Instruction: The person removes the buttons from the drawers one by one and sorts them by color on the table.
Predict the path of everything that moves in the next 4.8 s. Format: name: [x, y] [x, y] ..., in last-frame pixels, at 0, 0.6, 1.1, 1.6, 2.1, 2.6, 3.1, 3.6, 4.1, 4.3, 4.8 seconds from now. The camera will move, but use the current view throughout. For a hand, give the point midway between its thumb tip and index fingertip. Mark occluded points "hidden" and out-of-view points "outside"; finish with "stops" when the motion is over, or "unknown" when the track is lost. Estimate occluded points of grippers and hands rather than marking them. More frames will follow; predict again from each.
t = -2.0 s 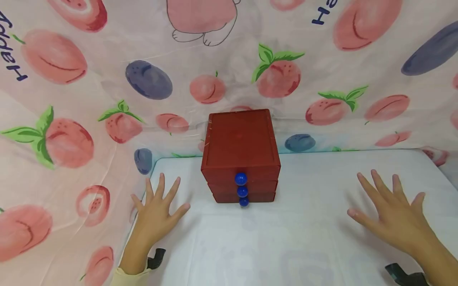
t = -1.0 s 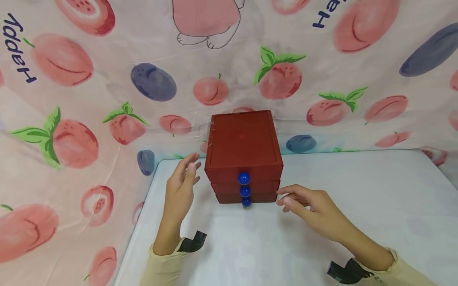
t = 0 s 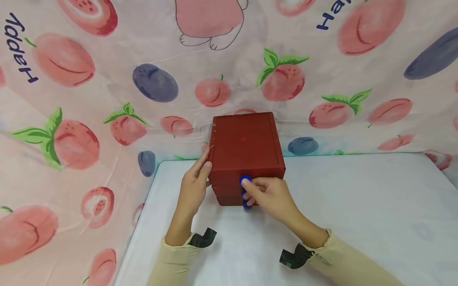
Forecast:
red top drawer with blue knob: [246, 176] [246, 176] [246, 176] [246, 177] [246, 184] [246, 190] [247, 196] [245, 199] [241, 205] stops
right hand: [244, 188] [242, 189] [242, 188] [241, 188] [243, 199] [244, 209] [244, 217] [242, 223] [246, 229] [251, 225] [239, 185]

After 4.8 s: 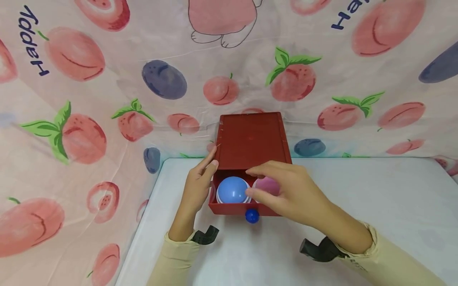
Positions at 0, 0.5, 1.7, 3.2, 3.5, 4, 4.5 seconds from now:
blue button with white base: [233, 191] [233, 191] [233, 192] [246, 184] [256, 180] [282, 171] [308, 157]
right hand: [247, 186] [234, 189] [235, 192] [250, 185] [260, 181] [283, 170] [310, 155]

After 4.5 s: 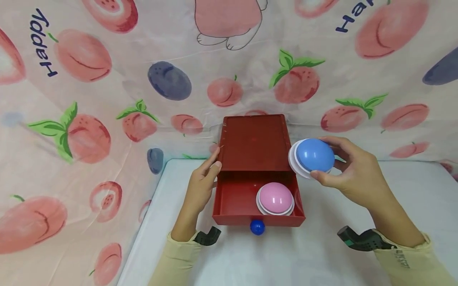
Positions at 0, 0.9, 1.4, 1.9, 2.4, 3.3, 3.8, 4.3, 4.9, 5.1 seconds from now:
blue button with white base: hidden [311, 161] [308, 168] [306, 171] [310, 175] [309, 175] [308, 174] [305, 172] stops
right hand: [314, 156] [314, 159] [310, 165] [307, 168] [309, 172] [307, 172] [308, 171] [314, 167] [301, 181] [291, 188]

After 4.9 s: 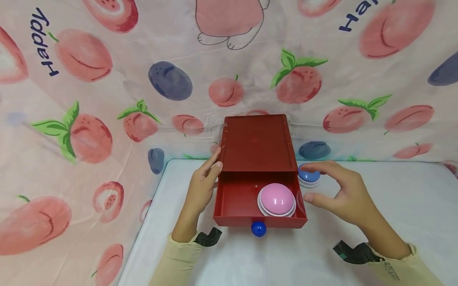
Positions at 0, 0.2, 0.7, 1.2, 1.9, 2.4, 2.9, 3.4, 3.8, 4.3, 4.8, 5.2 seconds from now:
pink button with white base: [276, 200] [276, 200] [276, 199] [275, 201] [276, 198] [279, 192] [297, 177] [319, 164] [324, 173] [320, 186] [315, 195] [316, 199]
right hand: [303, 182] [293, 189] [280, 195] [275, 200] [276, 198] [280, 191] [296, 177] [317, 162] [322, 170] [319, 183] [316, 192] [314, 196]

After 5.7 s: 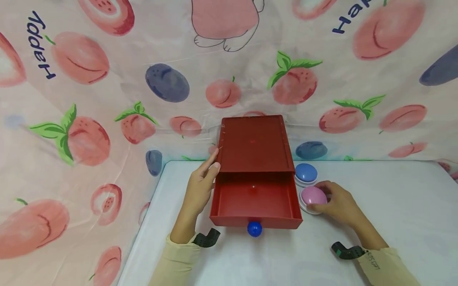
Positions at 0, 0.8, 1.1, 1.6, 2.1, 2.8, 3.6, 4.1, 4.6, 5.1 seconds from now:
red top drawer with blue knob: [255, 207] [255, 207] [255, 207] [255, 207] [255, 207] [255, 206] [255, 204] [254, 190] stops
right hand: [311, 196] [310, 197] [315, 193] [314, 189] [285, 212] [250, 221] [252, 219] [250, 195] [253, 187] [255, 183]

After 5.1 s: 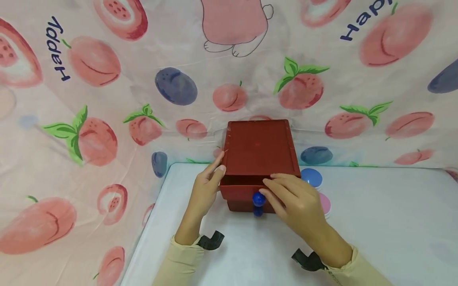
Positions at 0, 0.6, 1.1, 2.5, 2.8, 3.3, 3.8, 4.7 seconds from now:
red middle drawer with blue knob: [253, 203] [253, 203] [253, 203] [253, 203] [253, 203] [260, 196] [261, 203] [262, 210]
right hand: [261, 186] [262, 208] [261, 204] [260, 194] [259, 202] [261, 207] [262, 216] [262, 231]

